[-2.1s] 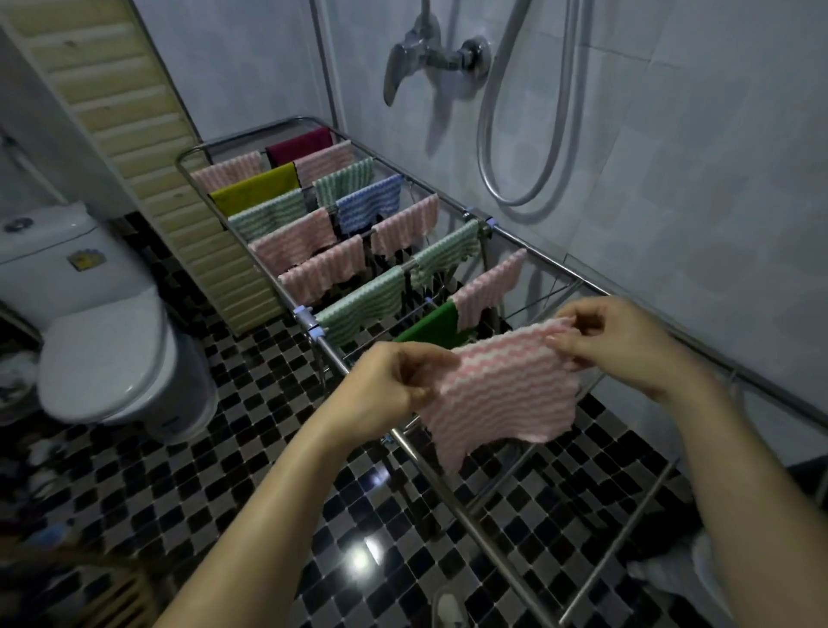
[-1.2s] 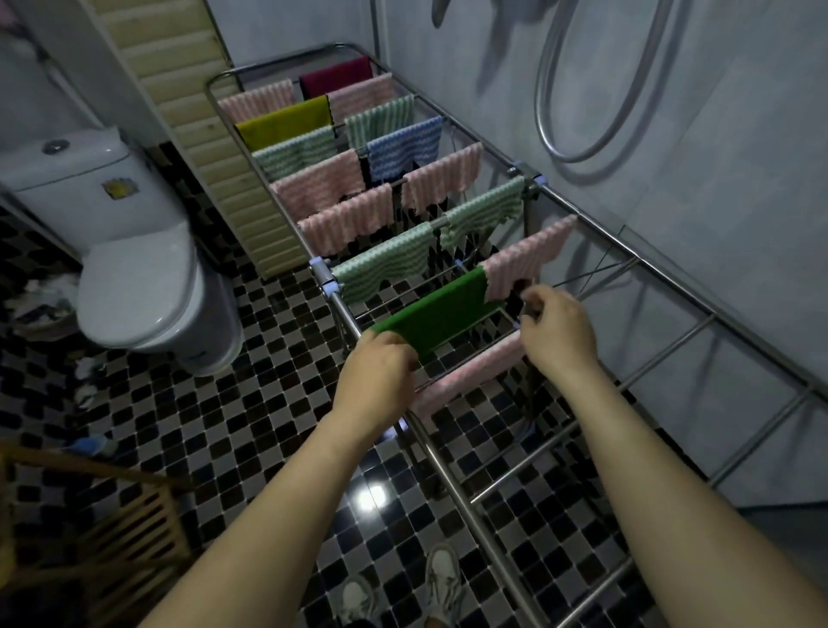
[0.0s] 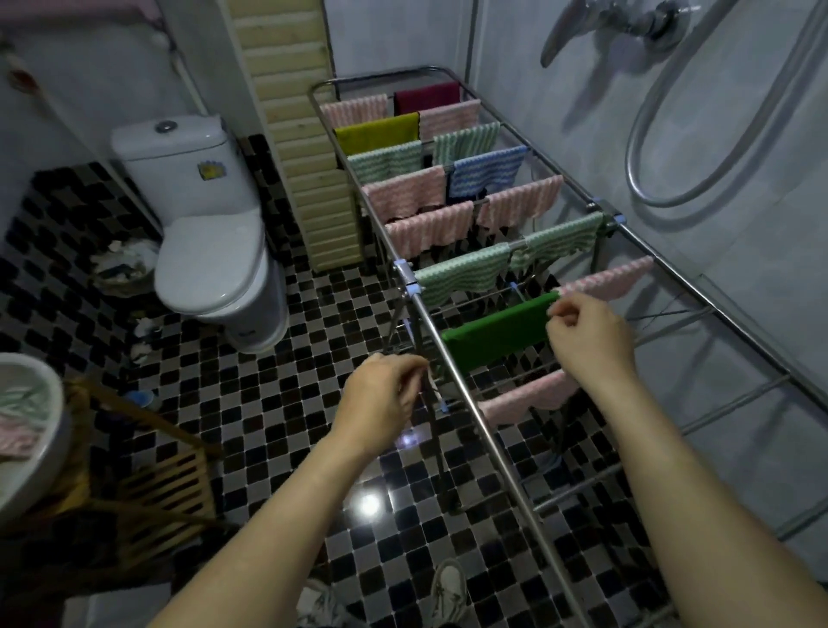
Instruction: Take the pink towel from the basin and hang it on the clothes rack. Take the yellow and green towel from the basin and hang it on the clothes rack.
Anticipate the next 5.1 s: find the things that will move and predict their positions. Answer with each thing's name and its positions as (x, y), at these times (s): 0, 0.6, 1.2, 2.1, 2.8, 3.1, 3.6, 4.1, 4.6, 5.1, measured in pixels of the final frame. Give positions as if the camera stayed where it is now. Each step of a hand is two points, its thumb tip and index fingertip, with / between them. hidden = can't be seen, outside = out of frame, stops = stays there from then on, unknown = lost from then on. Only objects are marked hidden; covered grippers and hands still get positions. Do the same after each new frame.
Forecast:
crumpled pink striped towel: (13, 440) (13, 440) (13, 440) (13, 440) outside outside outside outside outside outside
left hand: (419, 370)/(432, 357) (38, 357)/(68, 338) outside outside outside outside outside outside outside outside
right hand: (558, 318)/(547, 311) (142, 291)/(132, 298) outside (10, 443)/(22, 436) outside outside outside outside outside outside

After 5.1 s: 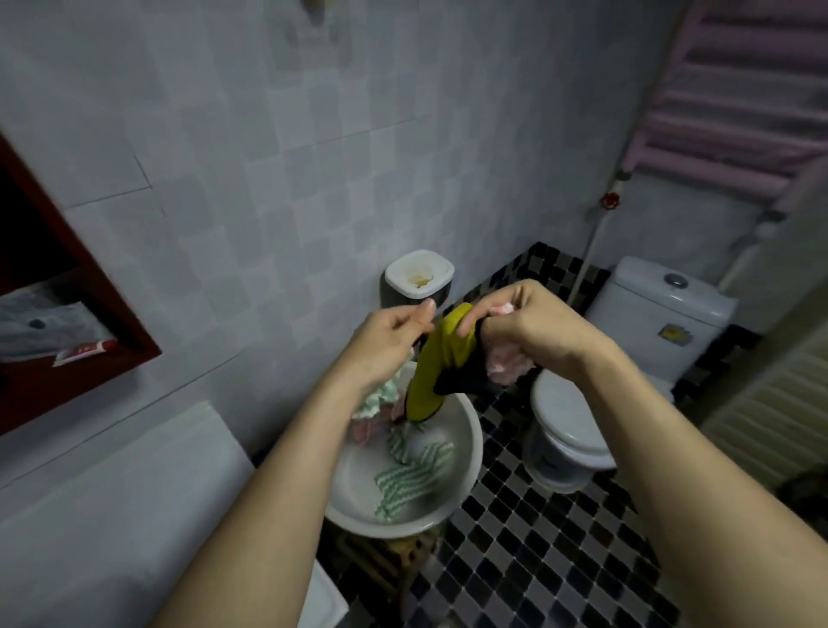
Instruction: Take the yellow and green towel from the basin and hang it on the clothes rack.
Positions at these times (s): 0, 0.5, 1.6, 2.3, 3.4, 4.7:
yellow towel with dark backing: (442, 363) (540, 578) hidden hidden hidden hidden
green striped towel: (379, 398) (441, 544) hidden hidden hidden hidden
pink striped towel: (507, 356) (666, 578) hidden hidden hidden hidden
crumpled pink striped towel: (371, 425) (373, 408) (373, 408) (373, 408) hidden hidden
left hand: (434, 306)/(443, 319) (571, 496)/(569, 478) unknown
right hand: (484, 333)/(459, 337) (637, 477)/(604, 485) unknown

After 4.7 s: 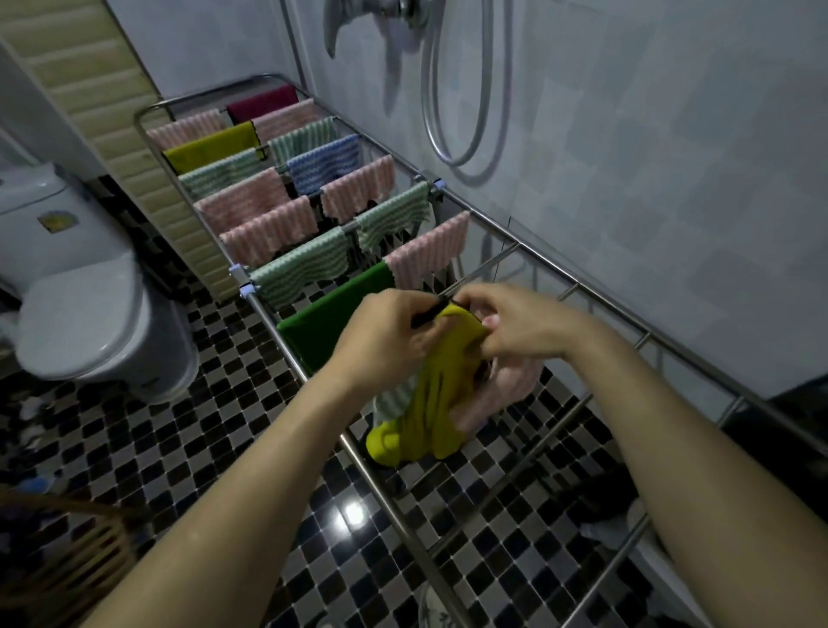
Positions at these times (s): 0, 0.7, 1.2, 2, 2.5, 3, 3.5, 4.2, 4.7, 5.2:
yellow towel with dark backing: (433, 386) (453, 352) (474, 383) (456, 431) (457, 401) (456, 396) (456, 401) (435, 441) stops
green striped towel: (395, 399) (382, 398) (337, 492) hidden hidden (346, 504) (336, 508) (290, 426) (289, 400) (363, 362)
pink striped towel: (499, 388) (519, 407) (576, 384) (519, 375) (519, 384) (518, 384) (525, 395) (407, 449) (309, 497) (345, 450)
left hand: (457, 315)/(440, 342) (455, 264)/(483, 270) (372, 374)/(390, 365) (393, 429)/(385, 421) (387, 426)/(388, 429) (395, 442)/(390, 433) (388, 440)/(387, 435) (275, 397)/(273, 356) (232, 353)/(235, 334) (298, 346)/(308, 323)
right hand: (473, 357)/(453, 327) (500, 366)/(500, 363) (551, 280)/(554, 294) (506, 312)/(510, 310) (498, 324)/(502, 323) (505, 323)/(507, 308) (507, 330)/(512, 329) (393, 340)/(376, 321) (260, 379)/(255, 389) (282, 298)/(290, 314)

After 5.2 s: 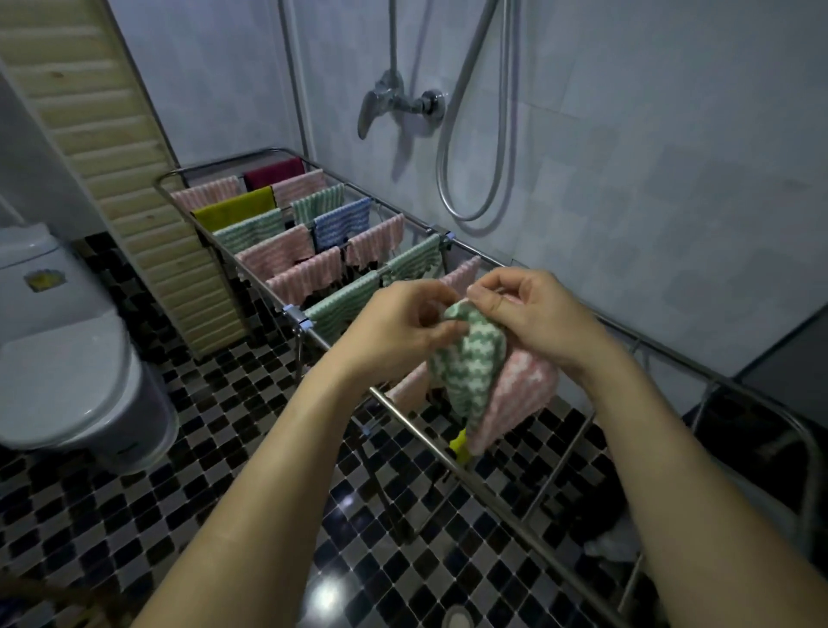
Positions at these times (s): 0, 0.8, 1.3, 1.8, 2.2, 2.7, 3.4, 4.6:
green striped towel: (468, 356) (516, 303) (483, 299) (497, 301) (503, 298) (502, 308) stops
pink striped towel: (516, 392) (579, 295) (553, 295) (539, 299) (549, 297) (584, 262) (540, 405) (600, 480)
left hand: (470, 327)/(466, 314) (490, 299)/(497, 298) (453, 291)/(447, 287) (483, 311)/(479, 311) (490, 310)/(484, 307) (573, 306)/(547, 290) (546, 330)/(551, 344) (583, 547)/(597, 528)
right hand: (459, 294)/(462, 306) (559, 273)/(551, 271) (515, 263)/(518, 263) (517, 282)/(521, 290) (532, 270)/(532, 278) (562, 254)/(561, 252) (546, 350)/(534, 323) (638, 463)/(632, 474)

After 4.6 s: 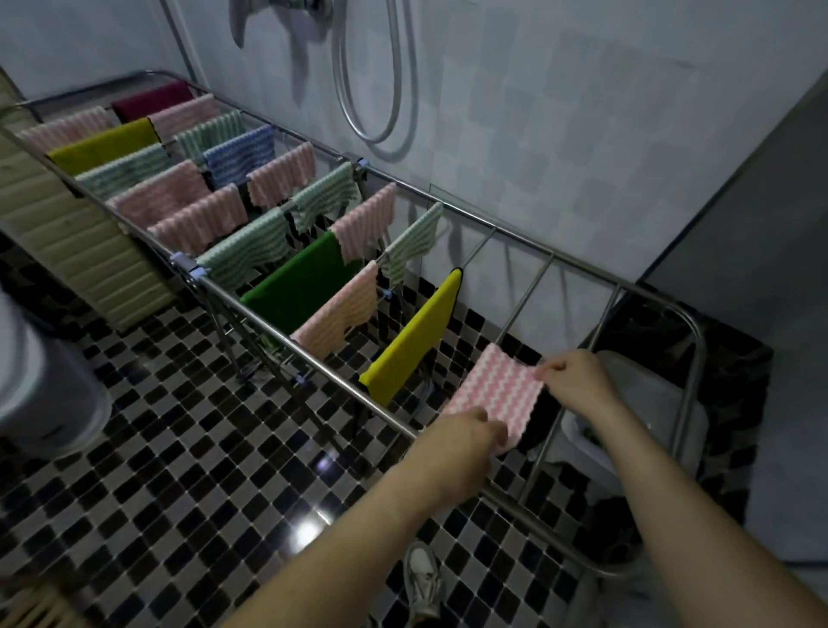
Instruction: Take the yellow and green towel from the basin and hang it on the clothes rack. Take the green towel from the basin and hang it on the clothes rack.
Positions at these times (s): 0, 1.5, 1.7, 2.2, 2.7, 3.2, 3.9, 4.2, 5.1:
pink striped towel: (494, 392) (464, 392) stops
left hand: (485, 456)/(499, 437) (450, 420)/(440, 426) (408, 392)/(410, 396) (103, 412)/(121, 399) outside outside outside outside outside
right hand: (543, 373)/(538, 384) (479, 351)/(472, 339) (447, 329)/(441, 326) (157, 339)/(152, 345) outside outside outside outside outside

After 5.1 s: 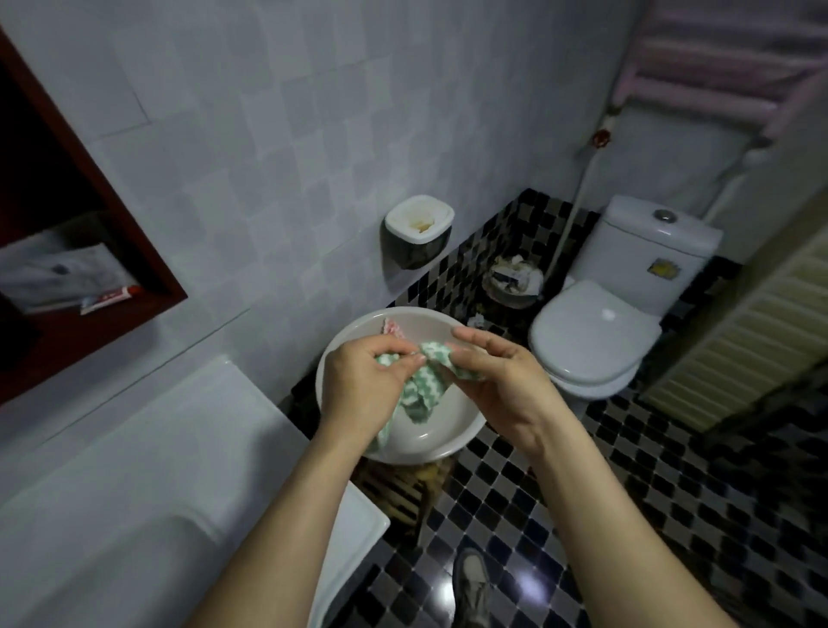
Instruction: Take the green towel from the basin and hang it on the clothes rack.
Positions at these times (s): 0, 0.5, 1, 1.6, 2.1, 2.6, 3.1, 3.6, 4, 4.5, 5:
green striped towel: (426, 379) (582, 483) outside hidden hidden hidden hidden hidden hidden hidden hidden
green striped towel: (382, 427) (492, 499) outside outside hidden hidden hidden hidden hidden hidden hidden
left hand: (421, 355)/(422, 349) (564, 419)/(592, 432) outside unknown
right hand: (449, 357)/(446, 333) (616, 485)/(594, 473) outside unknown

